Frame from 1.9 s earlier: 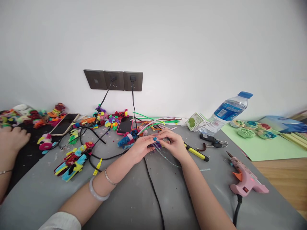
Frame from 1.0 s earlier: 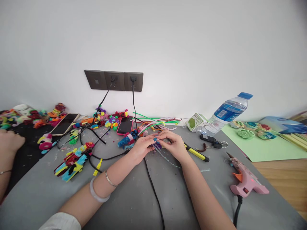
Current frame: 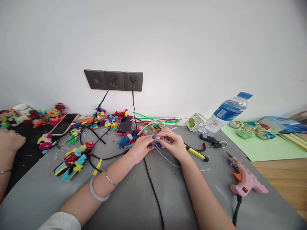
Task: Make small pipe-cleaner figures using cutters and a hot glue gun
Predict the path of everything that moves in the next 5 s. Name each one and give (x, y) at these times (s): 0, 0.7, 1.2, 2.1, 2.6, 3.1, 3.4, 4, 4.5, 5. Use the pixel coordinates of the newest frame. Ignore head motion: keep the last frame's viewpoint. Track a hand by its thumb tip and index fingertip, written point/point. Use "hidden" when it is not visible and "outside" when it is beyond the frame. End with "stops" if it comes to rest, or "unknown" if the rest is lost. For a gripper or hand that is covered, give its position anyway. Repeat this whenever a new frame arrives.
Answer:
left hand: (157, 136)/(159, 137) (160, 139)/(159, 142) (158, 137)/(159, 138) (159, 139)/(159, 139) (156, 141)/(157, 140) stops

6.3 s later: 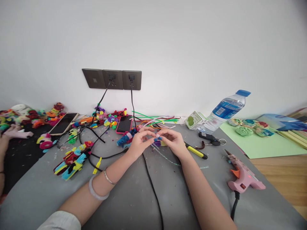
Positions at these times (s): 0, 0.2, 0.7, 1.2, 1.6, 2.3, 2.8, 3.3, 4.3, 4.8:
left hand: (156, 138)/(156, 138) (156, 136)/(156, 137) (156, 135)/(157, 137) (156, 136)/(157, 138) (157, 137)/(155, 138) (154, 134)/(157, 137) (150, 131)/(157, 137) (150, 133)/(156, 140) (154, 136)/(156, 136) (153, 137)/(153, 137)

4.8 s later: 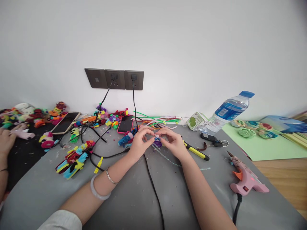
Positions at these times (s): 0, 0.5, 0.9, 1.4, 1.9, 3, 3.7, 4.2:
small pink pipe-cleaner coil: (157, 136) (165, 129) (169, 127) (172, 126) (171, 126) (165, 130) (167, 128) (166, 127)
purple, yellow and pink pipe-cleaner figure: (160, 144) (160, 144) (160, 145) (155, 130) (149, 128) (157, 135) (158, 134) (161, 134)
left hand: (155, 137)/(154, 137) (155, 143)/(157, 139) (155, 148)/(159, 137) (154, 135)/(151, 130) (154, 134)/(151, 128) (156, 142)/(155, 133) (157, 140)/(156, 133) (158, 137)/(159, 133)
right hand: (159, 138)/(156, 135) (164, 130)/(163, 127) (169, 127)/(167, 126) (171, 126)/(171, 124) (171, 126)/(169, 124) (166, 131)/(166, 128) (169, 131)/(169, 129) (172, 128)/(173, 123)

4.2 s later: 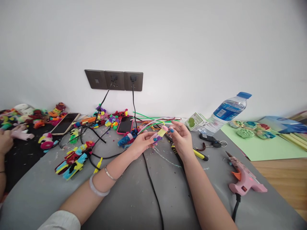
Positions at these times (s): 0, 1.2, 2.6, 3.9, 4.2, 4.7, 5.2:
small pink pipe-cleaner coil: (165, 128) (157, 130) (158, 129) (157, 132) (159, 130) (165, 135) (161, 131)
purple, yellow and pink pipe-cleaner figure: (160, 135) (156, 140) (157, 139) (155, 141) (154, 139) (161, 143) (158, 141)
left hand: (158, 138)/(158, 134) (161, 146)/(158, 140) (159, 142)/(158, 138) (161, 146)/(158, 141) (158, 142)/(158, 142) (162, 148)/(163, 138) (161, 145)/(158, 140)
right hand: (171, 129)/(172, 124) (173, 126)/(174, 129) (170, 128)/(171, 129) stops

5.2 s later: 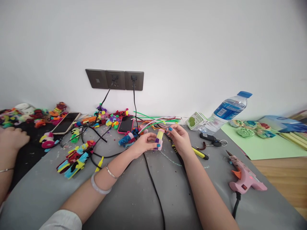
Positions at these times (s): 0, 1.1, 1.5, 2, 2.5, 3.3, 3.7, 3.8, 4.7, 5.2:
small pink pipe-cleaner coil: (162, 130) (164, 129) (163, 129) (164, 131) (165, 132) (163, 130) (161, 127) (160, 127) (157, 125) (158, 125)
purple, yellow and pink pipe-cleaner figure: (159, 141) (160, 139) (160, 139) (160, 140) (160, 140) (159, 139) (157, 137) (157, 135) (153, 133) (154, 133)
left hand: (162, 144)/(159, 139) (160, 140)/(156, 140) (156, 139)/(156, 140) (162, 142)/(154, 142) (162, 141)/(154, 142) (160, 139)/(153, 141) (160, 137)/(153, 139) (159, 137)/(152, 139) (157, 139)/(149, 136) (156, 139)/(149, 136)
right hand: (169, 128)/(170, 130) (170, 128)/(170, 130) (170, 128)/(170, 129) (170, 128)/(170, 130) (170, 128)/(170, 130) (170, 128)/(170, 130) (168, 130)/(166, 130) (166, 131)/(165, 133) (158, 138)/(159, 140) (160, 134)/(162, 137)

